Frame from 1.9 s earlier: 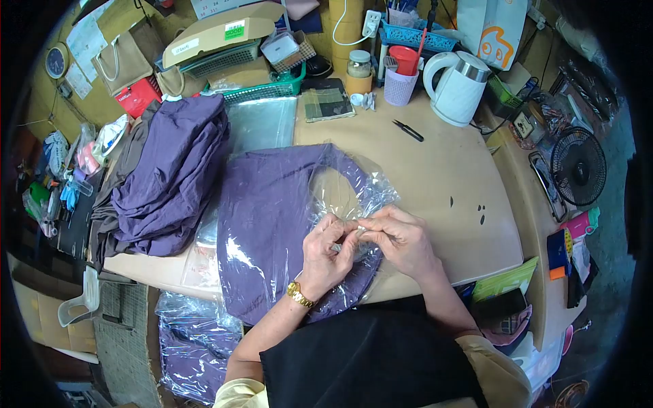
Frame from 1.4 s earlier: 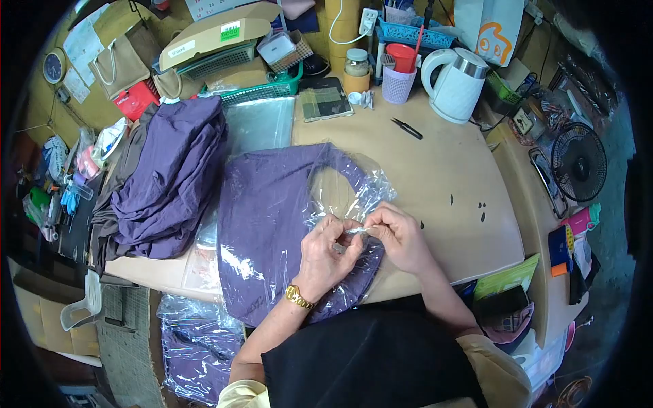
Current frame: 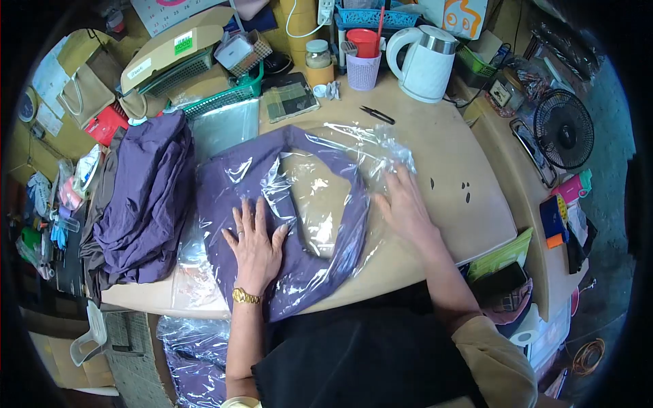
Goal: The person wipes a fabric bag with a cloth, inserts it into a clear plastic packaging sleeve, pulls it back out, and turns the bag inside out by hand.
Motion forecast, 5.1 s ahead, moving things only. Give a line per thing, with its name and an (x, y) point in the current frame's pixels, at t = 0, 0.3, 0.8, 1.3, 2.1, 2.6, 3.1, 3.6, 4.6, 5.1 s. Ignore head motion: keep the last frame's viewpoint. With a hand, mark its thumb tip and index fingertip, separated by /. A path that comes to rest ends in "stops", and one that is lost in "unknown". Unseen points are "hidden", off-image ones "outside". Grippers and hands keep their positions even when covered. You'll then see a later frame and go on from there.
purple bag in clear plastic sleeve: (276, 219) (278, 210) (277, 210) (279, 212) (281, 214) (268, 214) (231, 153) (287, 227) (299, 206) (298, 209)
left hand: (283, 225)/(258, 199) (271, 242)/(250, 217) (270, 242)/(249, 217) (271, 245)/(248, 220) (269, 250)/(248, 223) (250, 238)/(227, 214) (262, 232)/(293, 217) (231, 239)/(231, 216) (239, 153)/(232, 158) (291, 173)/(275, 149)
right hand: (371, 195)/(381, 178) (379, 196)/(395, 178) (389, 184)/(394, 187) (401, 187)/(390, 175) (440, 93)/(446, 91) (396, 28)/outside unknown

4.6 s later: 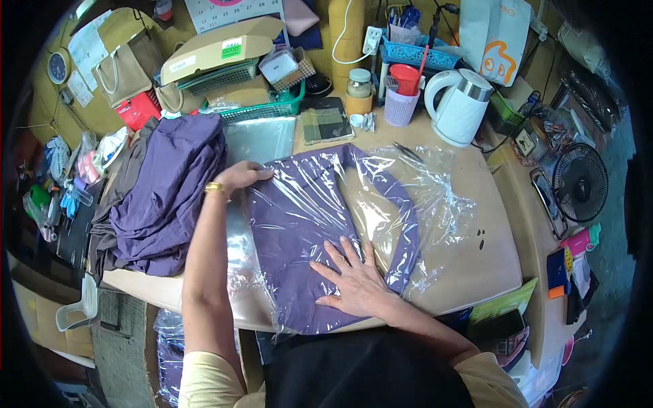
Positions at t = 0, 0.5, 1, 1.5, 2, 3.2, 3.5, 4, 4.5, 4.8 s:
purple bag in clear plastic sleeve: (324, 233) (324, 236) (325, 240) (324, 255) (314, 257) outside (184, 393) (190, 369) stops
purple bag with gray lining: (171, 187) (171, 187) (171, 187) (171, 187) (171, 187) (171, 187) (171, 187) (171, 187) (175, 180) (169, 169)
left hand: (272, 171)/(263, 173) (321, 199)/(309, 172) (302, 182)/(295, 165) (334, 327)/(329, 289) (269, 276)/(255, 249) outside (200, 349)/(168, 345) (200, 340)/(191, 337) (161, 196)/(151, 191) (134, 151)/(138, 150)
right hand: (320, 299)/(314, 261) (316, 286)/(315, 252) (371, 273)/(380, 270) (275, 236)/(267, 208) (351, 180)/(347, 151) (141, 309)/(124, 297) (169, 306)/(161, 302) (349, 191)/(348, 187) (397, 154)/(398, 150) (402, 140)/(406, 139)

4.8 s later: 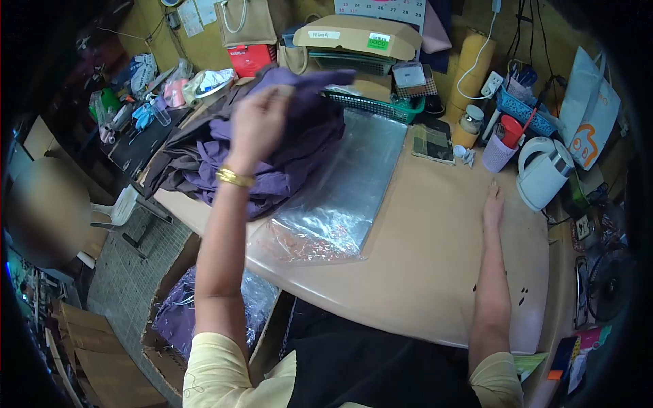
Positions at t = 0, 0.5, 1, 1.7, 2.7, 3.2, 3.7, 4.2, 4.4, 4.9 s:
purple bag with gray lining: (284, 122) (380, 210) (429, 261) (421, 268) (420, 269) (430, 274) (426, 273) stops
black thread snips: (495, 187) (486, 188) (472, 189) (436, 197) (440, 196) (434, 198) hidden hidden hidden (405, 220)
left hand: (288, 87)/(286, 89) (397, 277)/(396, 235) (425, 283)/(432, 252) (426, 228)/(421, 222) (367, 186)/(340, 165) (402, 254)/(398, 191) (389, 231)/(391, 219) (373, 216)/(373, 205) (360, 210)/(369, 210) (366, 205)/(381, 210)
right hand: (493, 184)/(495, 184) (446, 248)/(441, 231) (466, 195)/(463, 202) (438, 196)/(435, 198) (437, 195)/(432, 200) (418, 200)/(430, 166) (401, 225)/(408, 222) (398, 227)/(405, 216) (399, 228)/(405, 212) (411, 230)/(410, 207)

